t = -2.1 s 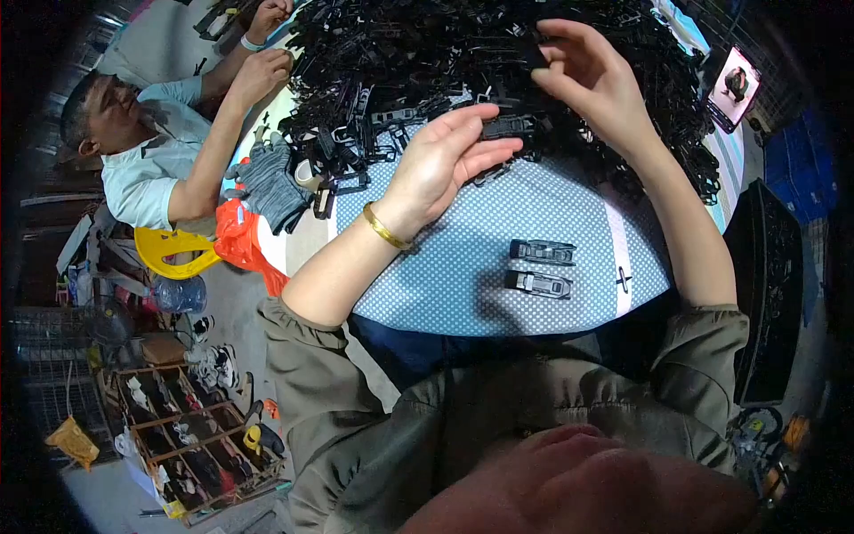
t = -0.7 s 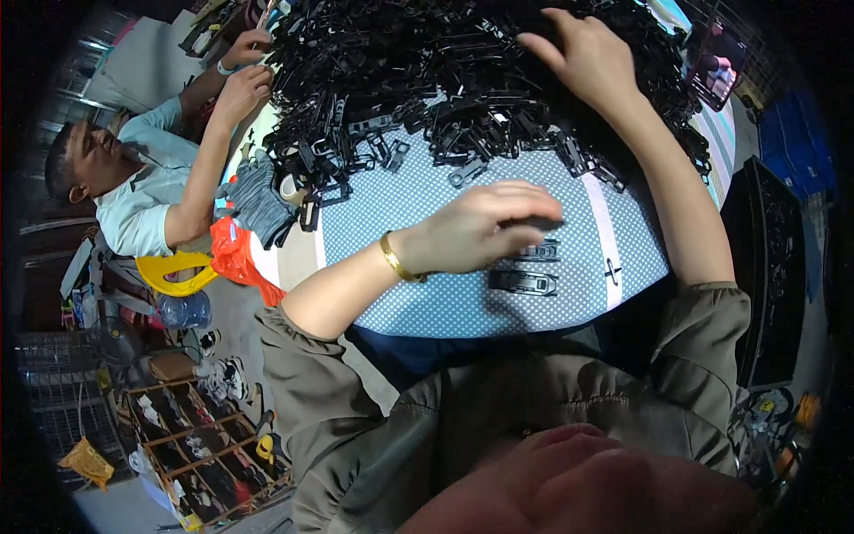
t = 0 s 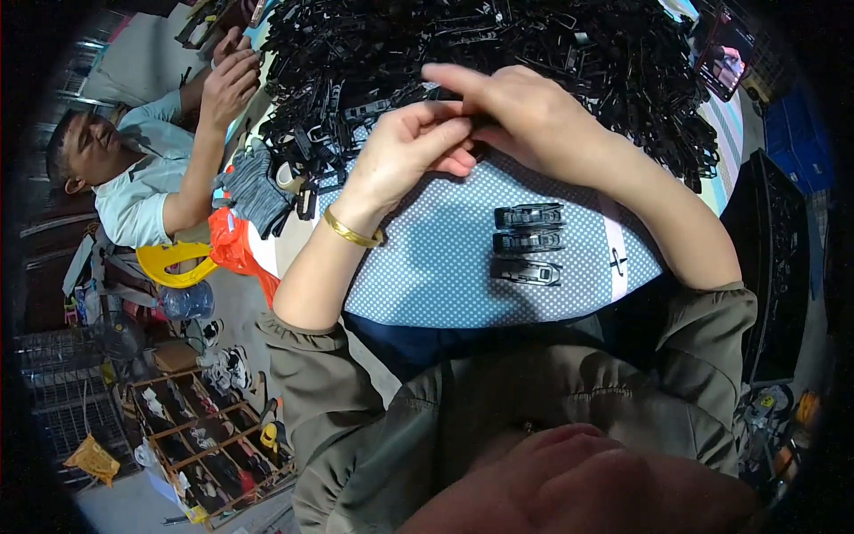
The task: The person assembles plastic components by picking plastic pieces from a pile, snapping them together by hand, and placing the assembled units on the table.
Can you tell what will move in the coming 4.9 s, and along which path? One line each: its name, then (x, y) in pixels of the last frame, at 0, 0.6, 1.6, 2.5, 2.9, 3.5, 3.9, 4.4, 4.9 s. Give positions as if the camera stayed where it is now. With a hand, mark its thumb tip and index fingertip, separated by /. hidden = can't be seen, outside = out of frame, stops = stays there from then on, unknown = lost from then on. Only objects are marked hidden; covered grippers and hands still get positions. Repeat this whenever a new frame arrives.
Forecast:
black plastic buckle: hidden (432, 79) (468, 106) (420, 83) (464, 102) (474, 114) stops
black plastic loop frame: hidden hidden hidden hidden (514, 72) (502, 112) (491, 96) (501, 114) (487, 116)
left hand: (460, 117)/(471, 116) (399, 87)/(414, 75) (459, 113)/(458, 88) (394, 84)/(404, 66) (440, 103)/(449, 84) (449, 111)/(460, 92) (451, 113)/(461, 92) (465, 120)/(461, 90) (453, 123)/(458, 80)
right hand: (477, 128)/(436, 76) (478, 132)/(471, 114) (491, 106)/(503, 104) (507, 70)/(483, 39) (504, 87)/(494, 53) (506, 115)/(493, 79) (491, 104)/(486, 84) (490, 114)/(499, 105) (492, 124)/(478, 108)

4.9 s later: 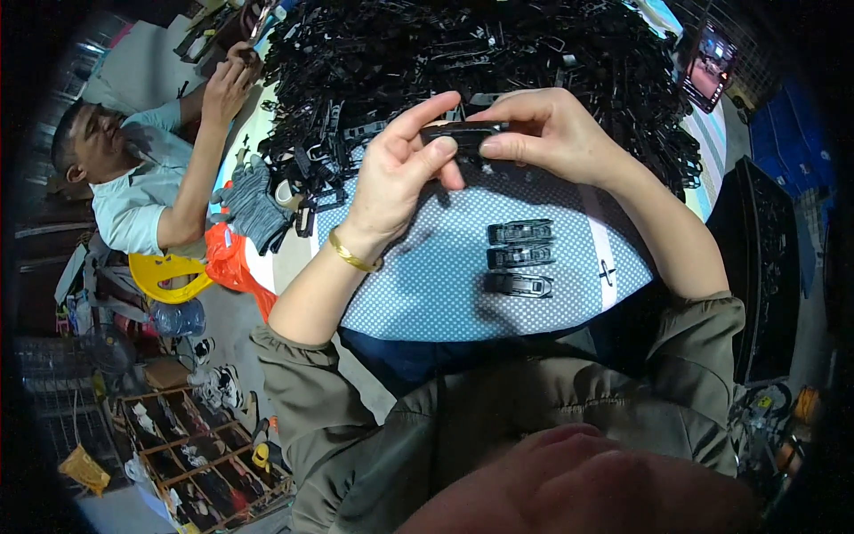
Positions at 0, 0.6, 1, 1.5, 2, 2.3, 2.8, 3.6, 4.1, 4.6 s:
black plastic buckle: (464, 136) (517, 220) (524, 215) stops
black plastic buckle: hidden hidden hidden hidden (410, 114) (411, 103) (453, 125) (471, 141) (465, 136) (525, 191)
left hand: (449, 143)/(453, 102) (514, 240)/(534, 213) (360, 90)/(360, 75) (413, 131)/(419, 108) (415, 122)/(405, 101) (413, 114)/(404, 98) (444, 131)/(450, 113) (452, 138)/(470, 125) (448, 134)/(471, 113) (511, 185)/(528, 161)
right hand: (486, 144)/(472, 129) (745, 470)/(709, 453) (707, 434)/(705, 441) (726, 448)/(710, 453) (617, 247)/(622, 204) (557, 156)/(572, 142) (538, 111)/(525, 94) (514, 157)/(490, 133) (499, 156)/(484, 139) (570, 17)/(562, 2)

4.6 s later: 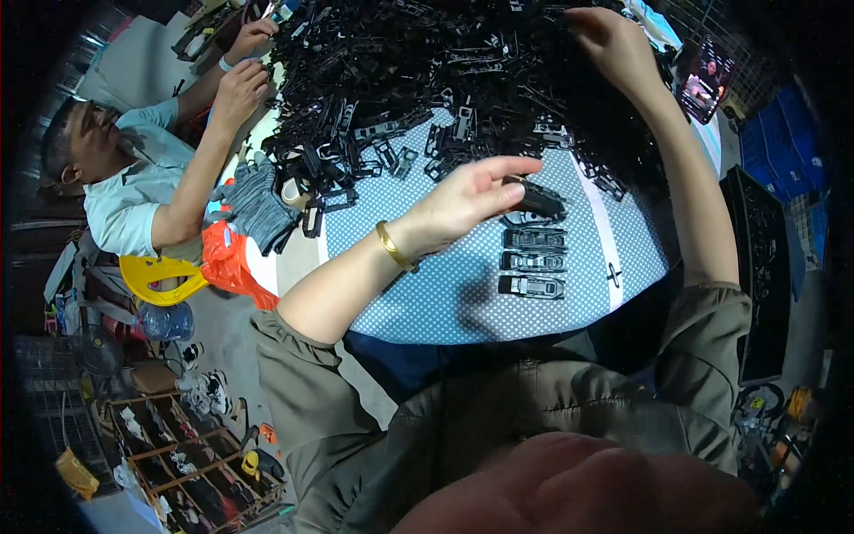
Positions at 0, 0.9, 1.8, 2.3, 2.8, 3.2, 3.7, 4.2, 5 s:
black plastic buckle: (534, 196) (488, 138) (484, 148) (536, 208) (576, 254) stops
black plastic buckle: hidden hidden hidden hidden hidden hidden (480, 95) (485, 139) (483, 141)
black plastic loop frame: hidden (518, 115) (501, 146) hidden hidden hidden hidden hidden hidden
left hand: (525, 189)/(539, 167) (466, 132)/(482, 119) (478, 149)/(472, 111) (531, 229)/(542, 204) (472, 101)/(471, 82) (520, 80)/(505, 71) (469, 107)/(461, 88) (484, 151)/(486, 124) (483, 149)/(486, 121)
right hand: (582, 31)/(575, 17) (520, 127)/(501, 70) (509, 147)/(496, 127) (571, 72)/(558, 67) (530, 138)/(532, 121) (546, 91)/(546, 70) (537, 147)/(536, 128) (529, 136)/(520, 120) (513, 149)/(505, 132)

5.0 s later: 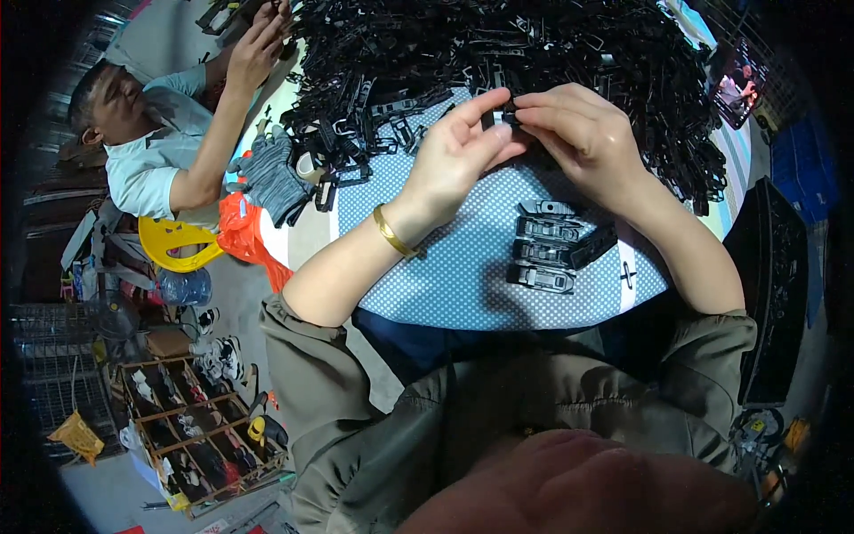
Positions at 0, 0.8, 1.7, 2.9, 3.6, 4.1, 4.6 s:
black plastic buckle: (504, 120) (536, 157) (516, 124) (551, 181) stops
black plastic buckle: hidden hidden hidden hidden (473, 101) (498, 118) (507, 124)
left hand: (504, 129)/(508, 100) (520, 147)/(534, 134) (499, 124)/(512, 105) (485, 130)/(486, 103) (475, 114)/(463, 96) (501, 131)/(500, 102) (496, 114)/(515, 96)
right hand: (534, 131)/(527, 112) (587, 62)/(597, 56) (533, 121)/(529, 105) (560, 91)/(556, 74) (548, 107)/(536, 71) (529, 125)/(525, 102) (530, 136)/(520, 116)

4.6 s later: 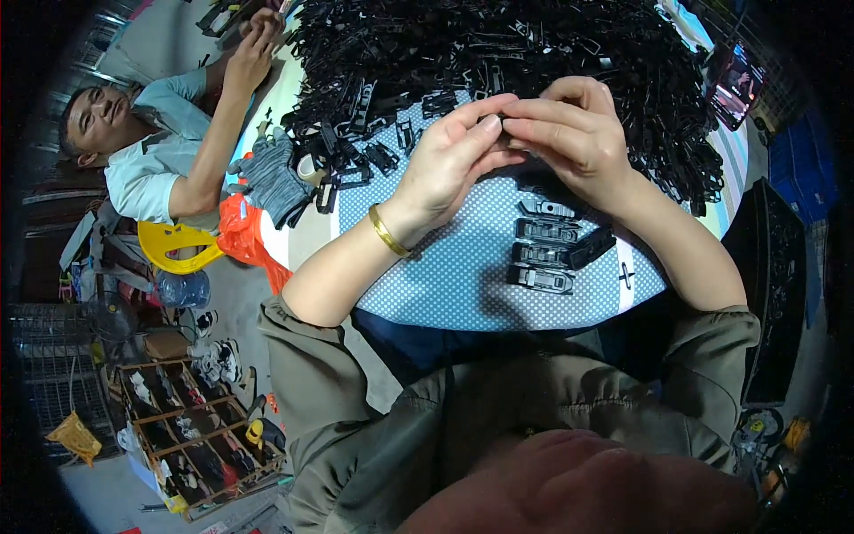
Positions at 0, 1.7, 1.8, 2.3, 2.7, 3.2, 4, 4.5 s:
black plastic buckle: (504, 128) (528, 137) (521, 138) (528, 139) (555, 200) stops
left hand: (493, 118)/(512, 100) (501, 130)/(511, 113) (503, 132)/(507, 111) (518, 144)/(524, 110) (530, 179)/(534, 164) (375, 108)/(375, 102) (406, 92)/(416, 70) (406, 72)/(406, 58)
right hand: (528, 140)/(517, 120) (539, 150)/(524, 117) (533, 147)/(520, 116) (574, 76)/(549, 73) (552, 141)/(542, 115) (552, 126)/(532, 96) (542, 123)/(536, 97) (541, 129)/(535, 100)

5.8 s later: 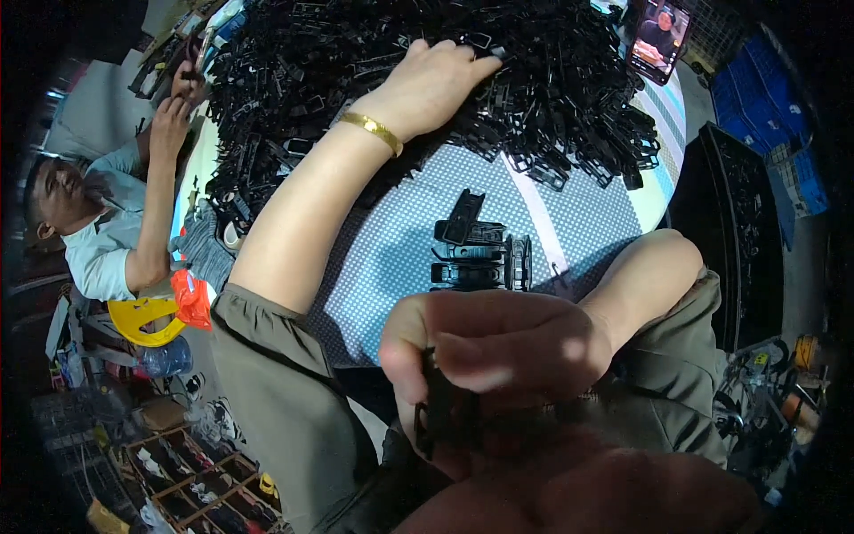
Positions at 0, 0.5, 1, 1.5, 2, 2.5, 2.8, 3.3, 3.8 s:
black plastic buckle: hidden (341, 47) (393, 134) (406, 148) (441, 176) (421, 164) (411, 156) (400, 153) (402, 139)
small black plastic lever: (440, 407) (439, 418) (426, 121) hidden hidden hidden hidden hidden hidden
black plastic loop frame: hidden hidden hidden hidden hidden hidden (417, 140) (416, 149) (440, 109)
left hand: (460, 81)/(483, 71) (369, 60)/(361, 43) (402, 146)/(397, 115) (389, 144)/(405, 121) (427, 174)/(438, 158) (393, 152)/(422, 147) (382, 153)/(412, 131) (395, 152)/(404, 130) (378, 141)/(391, 124)
right hand: (446, 351)/(399, 391) (478, 371)/(412, 377) (429, 134)/(419, 106) (423, 153)/(404, 124) (416, 99)/(397, 79) (383, 97)/(351, 68) (431, 144)/(409, 116) (427, 157)/(402, 134) (437, 122)/(425, 80)

